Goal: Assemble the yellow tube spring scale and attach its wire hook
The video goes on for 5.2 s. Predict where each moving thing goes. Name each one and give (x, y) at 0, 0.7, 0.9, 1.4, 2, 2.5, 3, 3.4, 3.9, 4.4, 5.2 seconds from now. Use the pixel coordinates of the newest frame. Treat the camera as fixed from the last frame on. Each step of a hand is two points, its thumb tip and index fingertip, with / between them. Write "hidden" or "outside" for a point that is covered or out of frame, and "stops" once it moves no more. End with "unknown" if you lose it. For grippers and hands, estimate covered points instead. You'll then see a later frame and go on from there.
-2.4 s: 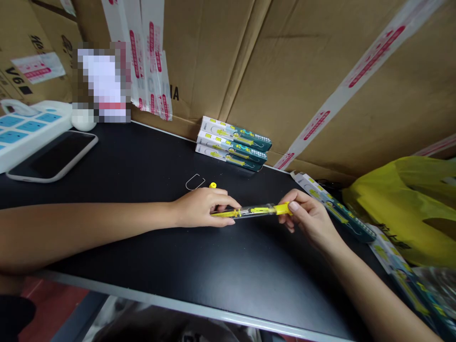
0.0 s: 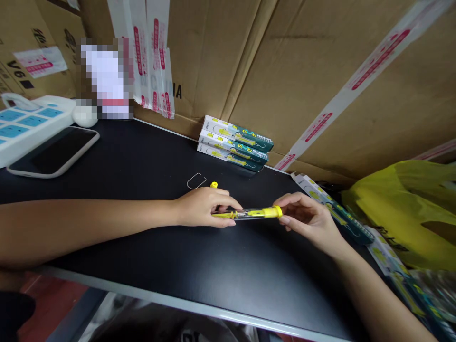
clear and yellow spring scale tube: (244, 214) (244, 215) (244, 215) (246, 215) (243, 212) (248, 209) (246, 205) (243, 202) (246, 192) (240, 178) (245, 190)
small yellow cap nut: (214, 184) (214, 184) (214, 184) (214, 184) (214, 184) (214, 184) hidden hidden hidden hidden (300, 197)
left hand: (234, 225)/(242, 213) (237, 225)/(241, 213) (237, 219)/(237, 213) (237, 216)/(221, 220) (236, 197)/(235, 200) (238, 205)/(242, 202) (228, 176)/(232, 198) (224, 169)/(232, 196) (230, 183)/(238, 186) (219, 171)/(231, 175) (222, 178)/(232, 183)
right hand: (277, 218)/(277, 209) (279, 215)/(276, 210) (277, 217)/(276, 210) (278, 221)/(279, 215) (274, 209)/(269, 208) (281, 203)/(273, 204) (275, 212)/(278, 205) (273, 212)/(281, 207) (288, 207)/(282, 194) (215, 192)/(221, 191) (295, 196)/(291, 193)

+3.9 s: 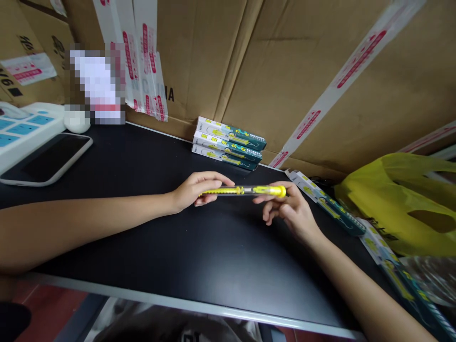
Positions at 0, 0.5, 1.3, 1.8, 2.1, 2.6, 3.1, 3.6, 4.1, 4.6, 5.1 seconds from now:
clear and yellow spring scale tube: (241, 191) (234, 178) (240, 189) (237, 192) stops
small yellow cap nut: hidden hidden (292, 194) (287, 199) (288, 199) (287, 199) (286, 201) stops
left hand: (225, 183)/(233, 186) (214, 171)/(226, 175) (217, 178)/(227, 182) (217, 180)/(228, 186) stops
right hand: (281, 203)/(276, 191) (211, 192)/(217, 191) (288, 193)/(284, 190) (282, 201)/(284, 198) (280, 202)/(283, 198) (279, 203)/(281, 198) (285, 196)/(278, 205) (281, 198)/(278, 209) stops

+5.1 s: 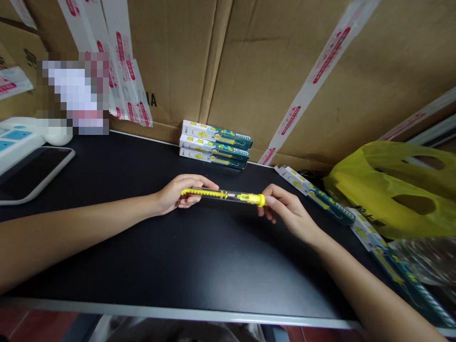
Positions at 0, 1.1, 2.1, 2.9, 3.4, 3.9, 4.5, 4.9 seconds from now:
left hand: (204, 185)/(216, 190) (203, 185)/(216, 189) (207, 185)/(219, 190) (215, 196)/(213, 192) (216, 190)/(209, 193) (214, 184)/(206, 193) (216, 203)/(213, 194) (214, 194)/(211, 194)
right hand: (264, 197)/(263, 207) (267, 193)/(262, 205) (257, 206)/(256, 197) (264, 196)/(264, 195) (262, 200)/(261, 192) (264, 196)/(261, 194) (264, 192)/(262, 201) (261, 195)/(259, 195)

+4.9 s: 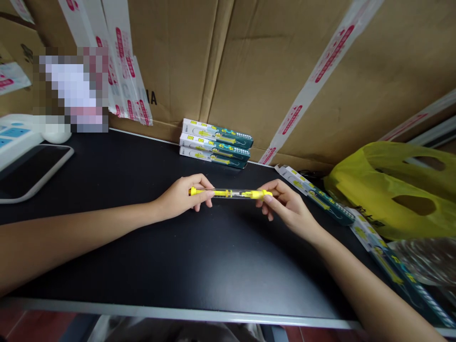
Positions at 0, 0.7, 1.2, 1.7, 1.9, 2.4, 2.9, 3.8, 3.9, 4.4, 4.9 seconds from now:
small yellow cap nut: (270, 194) (274, 192) (273, 194) (272, 196) (272, 197) (267, 203) stops
left hand: (214, 193)/(211, 194) (214, 199)/(214, 190) (214, 196)/(214, 188) (214, 197)/(214, 187) (214, 198)/(213, 187) (214, 197)/(210, 181) (214, 195)/(204, 184) stops
right hand: (262, 195)/(260, 195) (263, 200)/(268, 186) (261, 202)/(264, 192) (262, 202)/(266, 195) (262, 202)/(265, 197) (254, 207)/(257, 201) (251, 206)/(253, 200) (252, 206)/(254, 200) (253, 206)/(253, 198) (253, 206)/(258, 200) (252, 206)/(254, 199)

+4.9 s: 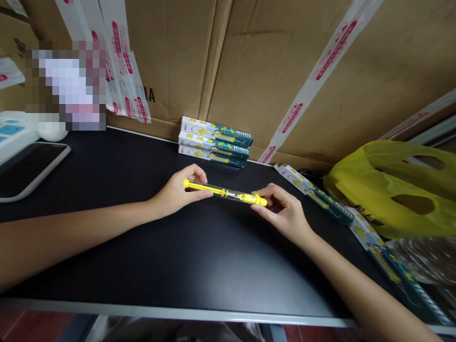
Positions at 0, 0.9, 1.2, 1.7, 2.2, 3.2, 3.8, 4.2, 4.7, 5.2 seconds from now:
left hand: (212, 194)/(203, 185) (213, 194)/(204, 185) (212, 192)/(204, 178) (211, 191)/(204, 175) (210, 191)/(205, 175) (210, 190)/(204, 174) (211, 185)/(205, 178) (211, 187)/(203, 179) (209, 178)/(208, 175) (209, 179)/(209, 176)

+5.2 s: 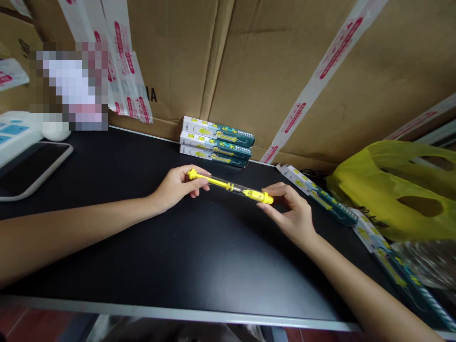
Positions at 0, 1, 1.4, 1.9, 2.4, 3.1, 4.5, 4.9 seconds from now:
left hand: (210, 180)/(210, 176) (212, 185)/(210, 181) (211, 182)/(209, 179) (210, 182)/(209, 179) (209, 185)/(202, 181) stops
right hand: (258, 204)/(263, 198) (263, 191)/(261, 208) (257, 203)/(263, 199) (257, 207)/(265, 200) (257, 206)/(262, 198) (256, 205)/(264, 197) (256, 207)/(263, 198) (255, 206)/(259, 197)

